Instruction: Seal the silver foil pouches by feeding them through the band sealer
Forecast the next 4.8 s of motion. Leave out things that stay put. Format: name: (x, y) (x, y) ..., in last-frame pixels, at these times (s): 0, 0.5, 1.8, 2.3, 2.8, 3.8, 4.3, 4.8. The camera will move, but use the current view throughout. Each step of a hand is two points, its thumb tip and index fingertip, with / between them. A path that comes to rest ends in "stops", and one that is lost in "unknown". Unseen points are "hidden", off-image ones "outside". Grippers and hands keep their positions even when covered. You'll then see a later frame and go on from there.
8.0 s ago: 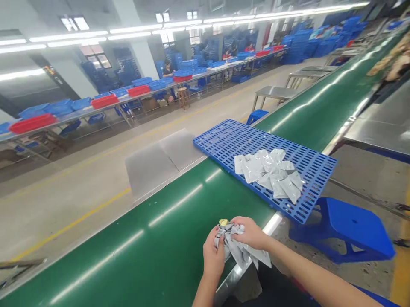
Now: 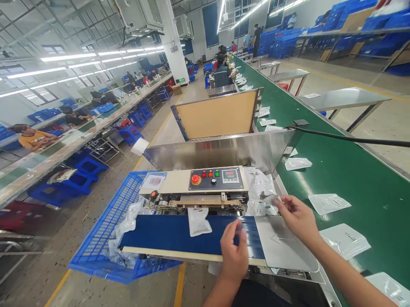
silver foil pouch: (270, 203) (275, 231) hidden hidden (152, 227) hidden hidden hidden
silver foil pouch: hidden hidden hidden outside outside (272, 240) (279, 247) (276, 244)
silver foil pouch: hidden hidden outside outside outside (268, 235) (255, 230) (244, 223)
silver foil pouch: hidden hidden outside outside outside (229, 223) stops
left hand: (242, 229)/(240, 221) (259, 224)/(260, 238) (266, 237)/(260, 233) (325, 296)/(304, 280) (282, 269)/(277, 262) (218, 219)/(218, 217) (246, 223)/(253, 238) (236, 211)/(237, 226)
right hand: (271, 200)/(274, 200) (276, 221)/(277, 229) unknown

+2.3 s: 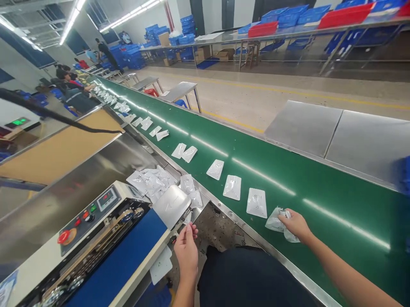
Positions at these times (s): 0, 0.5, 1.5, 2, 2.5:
silver foil pouch: (283, 224) (241, 202) (167, 219) (162, 223) (168, 220)
silver foil pouch: (257, 202) (231, 200) (147, 225) (121, 238) (129, 235)
silver foil pouch: (233, 187) (226, 197) (136, 242) stops
left hand: (190, 223)/(191, 222) (169, 235)/(175, 230) (120, 252)/(127, 249) (131, 233)/(149, 235) (138, 226)/(147, 235)
right hand: (278, 213)/(279, 215) (238, 197)/(240, 199) (149, 208)/(159, 209) (141, 216)/(152, 213) (148, 214)/(156, 213)

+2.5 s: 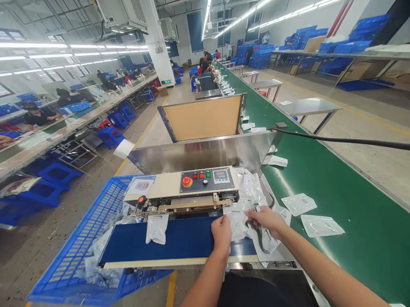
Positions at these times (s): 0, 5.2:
left hand: (228, 211)/(229, 225) (249, 235)/(251, 233)
right hand: (244, 211)/(251, 217) (252, 213)/(247, 220)

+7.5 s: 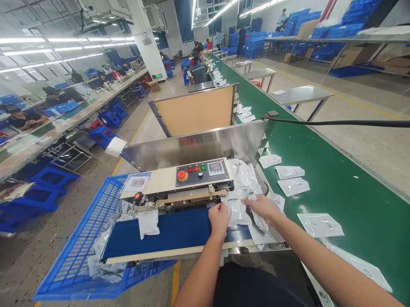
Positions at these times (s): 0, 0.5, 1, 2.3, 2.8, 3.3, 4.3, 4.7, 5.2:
silver foil pouch: (236, 210) (203, 216) (203, 216) hidden hidden hidden hidden hidden hidden
silver foil pouch: (261, 222) (240, 226) (245, 221) (202, 215) (202, 215) (202, 215) hidden hidden hidden
silver foil pouch: hidden hidden hidden outside (380, 294) (347, 244) (253, 222) (250, 222) (275, 229)
silver foil pouch: hidden hidden hidden (352, 274) (350, 276) (331, 232) (249, 219) (244, 219) (252, 214)
silver foil pouch: hidden hidden hidden (399, 238) (399, 238) (351, 228) (230, 210) (208, 213) (208, 213)
left hand: (226, 200)/(228, 211) (236, 227)/(236, 221) (236, 212)/(242, 221) (256, 210)/(250, 207) (254, 239)/(248, 235) (228, 252)/(225, 247) (222, 200)/(224, 213) (223, 219)/(217, 211) (241, 210)/(246, 210)
right hand: (240, 199)/(246, 203) (236, 212)/(238, 206) (250, 212)/(247, 216) outside (359, 270)/(360, 270) (329, 227)/(335, 233) (238, 198)/(244, 203) (238, 201)/(239, 203) (254, 206)/(254, 211)

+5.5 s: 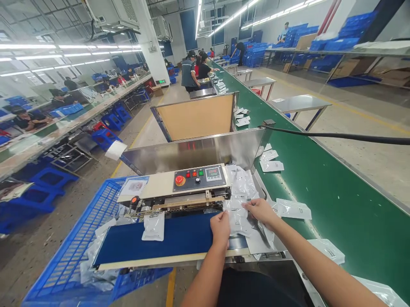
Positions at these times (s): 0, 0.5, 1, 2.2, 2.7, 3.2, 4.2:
silver foil pouch: (264, 230) (247, 228) (241, 223) (231, 236) (231, 236) (231, 236) hidden
silver foil pouch: (237, 217) (173, 222) (173, 222) (173, 222) hidden hidden hidden
silver foil pouch: hidden hidden hidden hidden outside outside (269, 237)
silver foil pouch: hidden hidden hidden outside outside outside (262, 238)
silver foil pouch: hidden hidden hidden (318, 255) (318, 255) (329, 277) (245, 220)
left hand: (229, 207)/(232, 215) (225, 229)/(220, 219) (234, 216)/(241, 226) (189, 222)/(175, 218) (267, 231)/(260, 227) (248, 262)/(241, 254) (233, 210)/(236, 219)
right hand: (240, 203)/(247, 212) (238, 207)/(238, 206) (244, 218)/(244, 223) unknown

